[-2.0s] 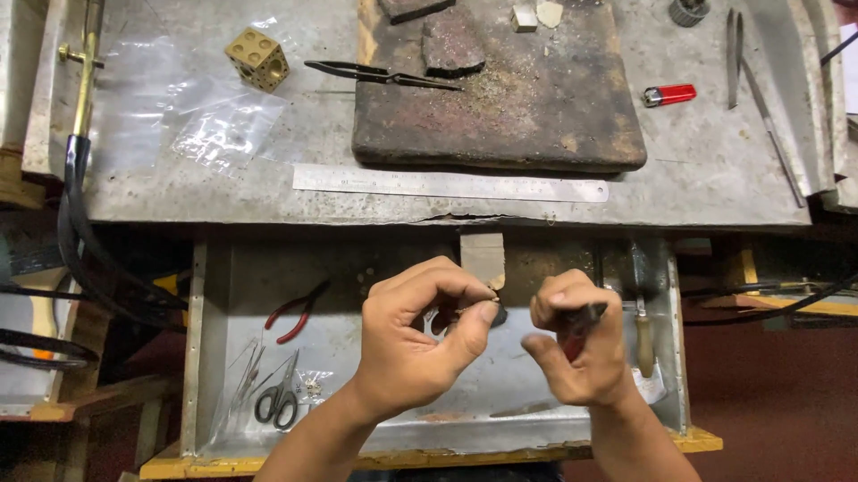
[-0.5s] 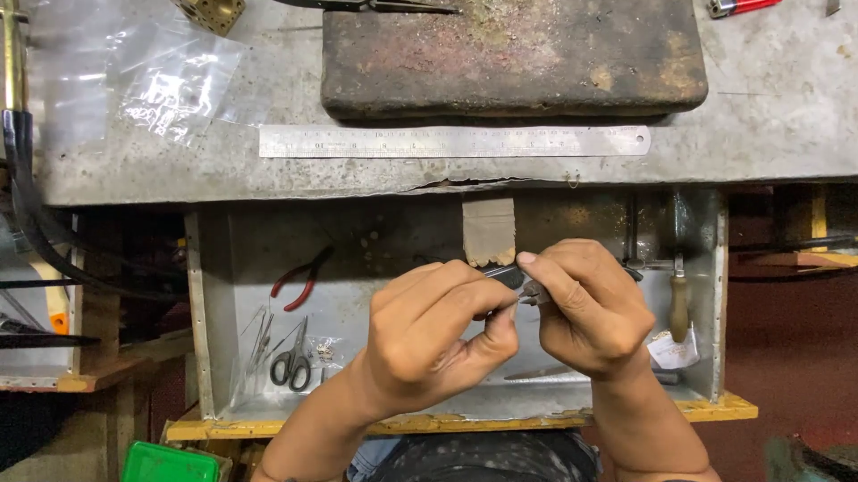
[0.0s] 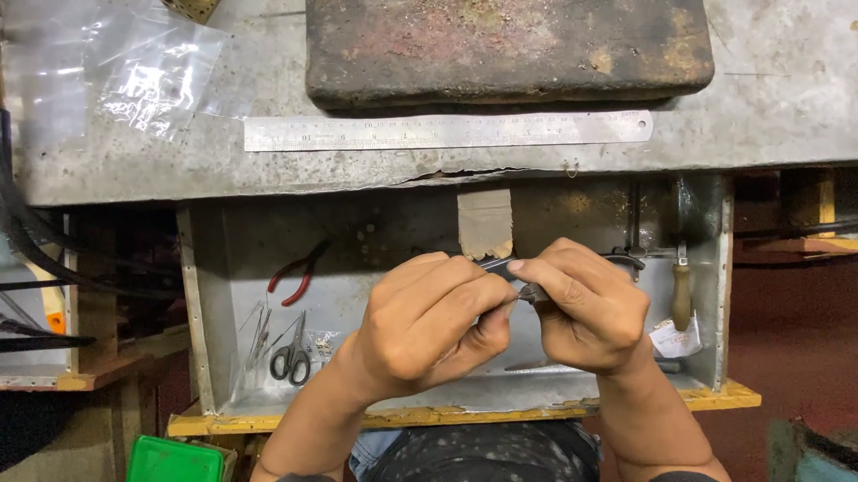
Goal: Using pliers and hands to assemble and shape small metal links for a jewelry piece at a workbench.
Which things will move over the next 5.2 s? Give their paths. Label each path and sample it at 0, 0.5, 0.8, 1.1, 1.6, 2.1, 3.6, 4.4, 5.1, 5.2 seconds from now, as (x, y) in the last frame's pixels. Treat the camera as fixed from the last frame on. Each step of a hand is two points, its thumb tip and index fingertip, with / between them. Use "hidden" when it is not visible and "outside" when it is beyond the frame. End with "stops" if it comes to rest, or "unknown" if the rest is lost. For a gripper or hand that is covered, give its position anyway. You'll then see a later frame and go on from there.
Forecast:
small metal link chain: (517, 297) (523, 325) (538, 336) (529, 328) (534, 341) (503, 320) (472, 296) (487, 299) (498, 295) (498, 299)
small red-handled pliers: (536, 293) (539, 320) (547, 325) (541, 320) (547, 334) (577, 302) hidden hidden hidden hidden
left hand: (502, 302)/(506, 297) (510, 326)/(514, 325) (525, 341)/(530, 334) (519, 330)/(523, 324) (523, 338)/(523, 340) (495, 318)/(497, 318) (460, 302)/(457, 291) (476, 301)/(479, 294) (483, 301)/(488, 287) (483, 307)/(487, 293)
right hand: (550, 270)/(513, 263) (537, 291)/(523, 309) (540, 302)/(518, 313) (524, 299)/(508, 291) (520, 342)/(495, 327) (551, 314)/(537, 306) (489, 300)/(490, 289) (505, 300)/(503, 288) (522, 280)/(517, 302) (519, 282)/(514, 304)

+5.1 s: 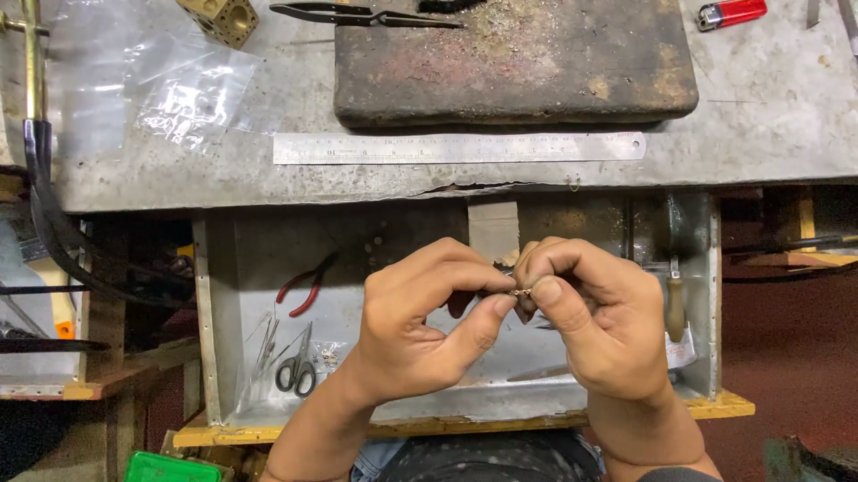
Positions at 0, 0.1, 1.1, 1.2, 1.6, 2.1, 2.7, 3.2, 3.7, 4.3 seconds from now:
small metal link chain: (519, 292) (519, 295) (483, 261) (484, 261) (489, 275) (512, 292) (532, 289) (528, 284) (516, 278) (525, 277)
dark pointed pliers with red grips: hidden hidden (594, 277) (594, 276) (603, 274) (535, 307) (549, 310) (547, 297) (549, 284) (546, 287)
left hand: (507, 296)/(510, 285) (507, 301)/(509, 289) (474, 260)/(468, 277) (477, 260)/(470, 276) (479, 276)/(476, 289) (502, 292)/(503, 288) (521, 291)/(521, 284) (519, 289)/(518, 282) (508, 276)/(507, 290) (514, 278)/(517, 284)
right hand: (542, 277)/(534, 300) (538, 280)/(532, 302) (615, 285)/(596, 277) (624, 285)/(597, 266) (613, 266)/(601, 244) (517, 316)/(502, 288) (525, 315)/(513, 288) (529, 299)/(516, 275) (567, 261)/(548, 252) (580, 275)/(549, 257)

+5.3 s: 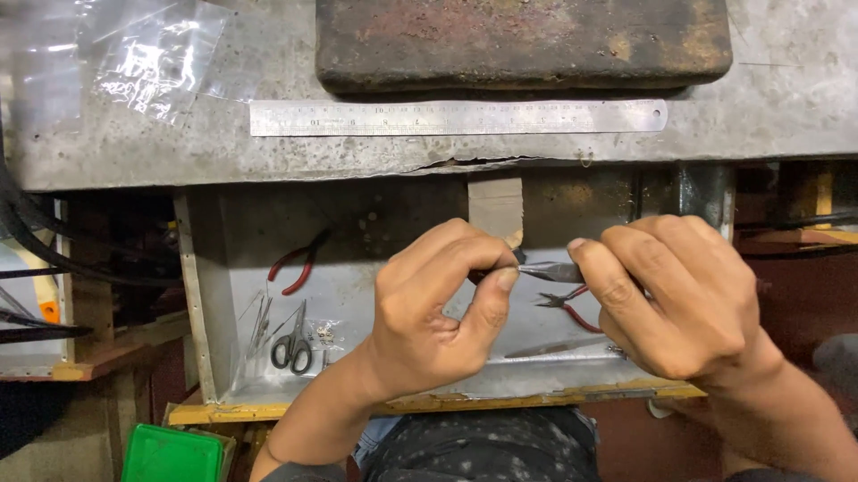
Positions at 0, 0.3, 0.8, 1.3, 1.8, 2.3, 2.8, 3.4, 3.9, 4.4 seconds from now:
small metal link chain: (517, 268) (514, 301) (495, 360) (508, 300) (509, 280) (523, 279) (525, 281) (523, 296) stops
dark pointed pliers with red grips: (568, 273) (608, 305) (535, 357) (552, 312) (545, 286) (554, 289) (554, 291) (552, 300) (553, 302) (560, 293)
left hand: (506, 270)/(512, 272) (497, 303)/(504, 311) (480, 361)/(481, 348) (491, 307)/(494, 295) (494, 281)/(504, 284) (510, 281)/(514, 280) (514, 284)/(518, 283) (519, 293)/(528, 285) (507, 279)/(521, 297) (513, 281)/(519, 301)
right hand: (605, 276)/(581, 243) (650, 280)/(614, 258) (514, 359)/(494, 327) (533, 322)/(521, 287) (554, 258)/(531, 250) (575, 263)/(547, 255) (571, 266)/(545, 257) (561, 317)/(540, 270) (564, 316)/(544, 275) (570, 268)/(546, 255)

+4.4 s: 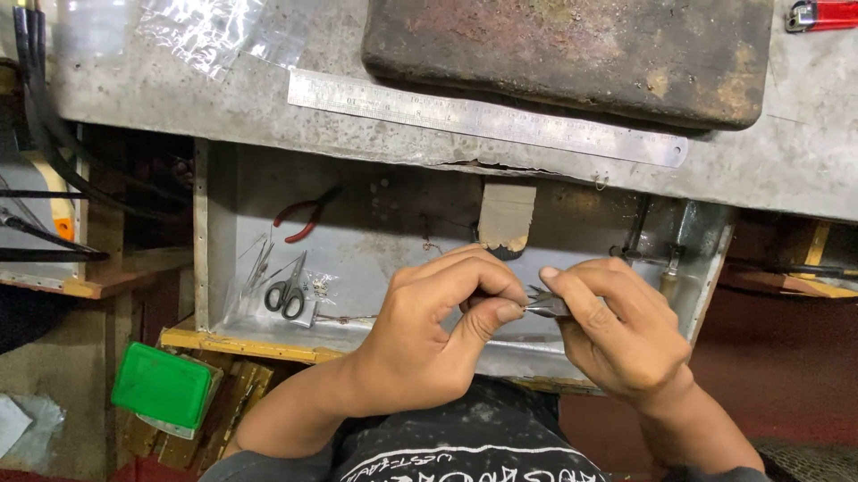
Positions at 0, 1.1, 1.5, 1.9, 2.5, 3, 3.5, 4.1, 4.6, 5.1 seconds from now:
small metal link chain: (523, 308) (525, 307) (518, 308) (500, 292) (507, 301) (505, 301) (505, 298) (508, 297) stops
dark pointed pliers with red grips: (552, 307) (573, 303) (566, 310) (520, 314) (521, 322) (523, 315) (524, 310) (526, 308) stops
left hand: (516, 296)/(517, 313) (516, 311)/(518, 292) (509, 308)/(512, 306) (487, 295)/(490, 289) (495, 311)/(497, 299) (492, 310)/(497, 300) (495, 304)/(497, 303) (499, 302)/(498, 304) stops
right hand: (566, 286)/(548, 272) (539, 304)/(531, 304) (530, 294)/(528, 299) (503, 324)/(497, 304) (502, 325)/(496, 309) (508, 315)/(500, 294) (512, 306)/(507, 298) (521, 307)/(511, 292) (523, 305)/(514, 297) (528, 303)/(518, 294)

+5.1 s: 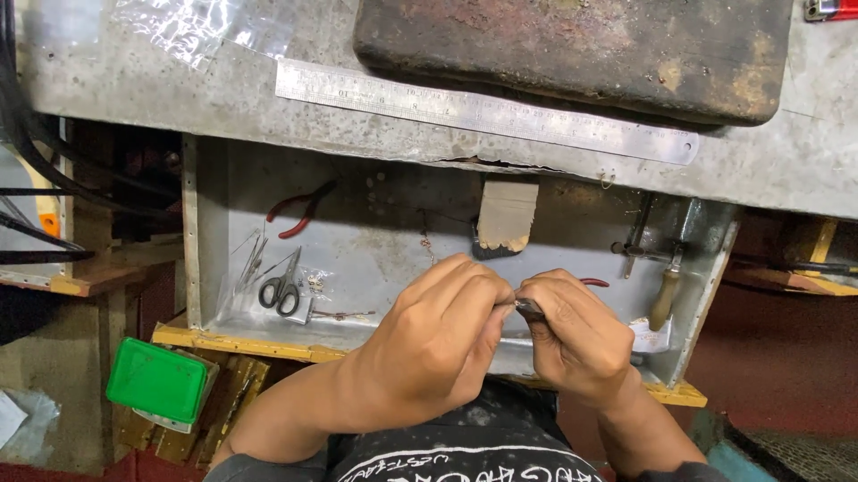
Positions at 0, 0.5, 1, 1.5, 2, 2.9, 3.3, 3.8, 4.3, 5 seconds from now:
small metal link chain: (513, 303) (514, 299) (527, 314) (522, 325) (516, 317) (511, 328) (512, 326) stops
dark pointed pliers with red grips: (531, 309) (533, 307) (590, 318) (574, 331) (567, 326) (521, 334) (521, 332) stops
left hand: (503, 307)/(501, 312) (502, 301)/(501, 311) (519, 315)/(517, 322) (511, 322)/(513, 328) (505, 320)/(504, 329) (499, 331)/(498, 329) (501, 332)/(499, 326) (497, 329)/(496, 327) (497, 324)/(495, 330) (504, 325)/(508, 326)
right hand: (530, 309)/(520, 299) (541, 301)/(524, 292) (551, 326)/(552, 285) (530, 318)/(534, 316) (527, 306)/(530, 311) (504, 336)/(493, 302) (505, 330)/(499, 302) (509, 323)/(501, 300) (509, 323)/(503, 309) (506, 327)/(500, 312)

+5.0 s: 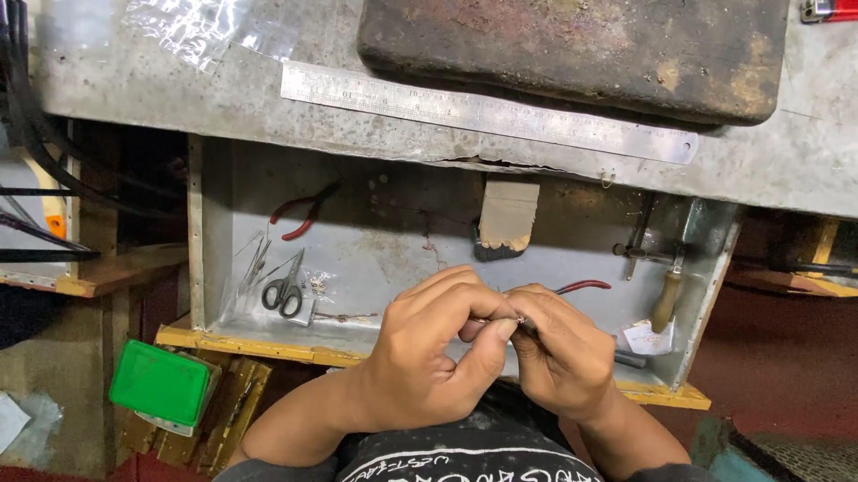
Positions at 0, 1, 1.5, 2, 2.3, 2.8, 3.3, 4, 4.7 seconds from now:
small metal link chain: (519, 320) (523, 308) (524, 304) (521, 292) (512, 296) (503, 307) (509, 308) (510, 308) (516, 321)
dark pointed pliers with red grips: (528, 327) (532, 317) (531, 310) (525, 303) (537, 300) (538, 303) (536, 305) (535, 304) (540, 320)
left hand: (506, 321)/(510, 323) (511, 309)/(507, 312) (511, 310)/(513, 306) (506, 298)/(508, 298) (497, 300)/(505, 297) (489, 305)/(490, 319) (494, 306)/(495, 320) (495, 306)/(497, 322) (505, 321)/(513, 316)
right hand: (508, 324)/(502, 310) (521, 312)/(512, 309) (522, 305)/(517, 302) (514, 298)/(516, 291) (521, 297)/(520, 272) (570, 281)/(537, 268) (570, 287)/(540, 273) (567, 287)/(537, 273) (543, 340)/(535, 284)

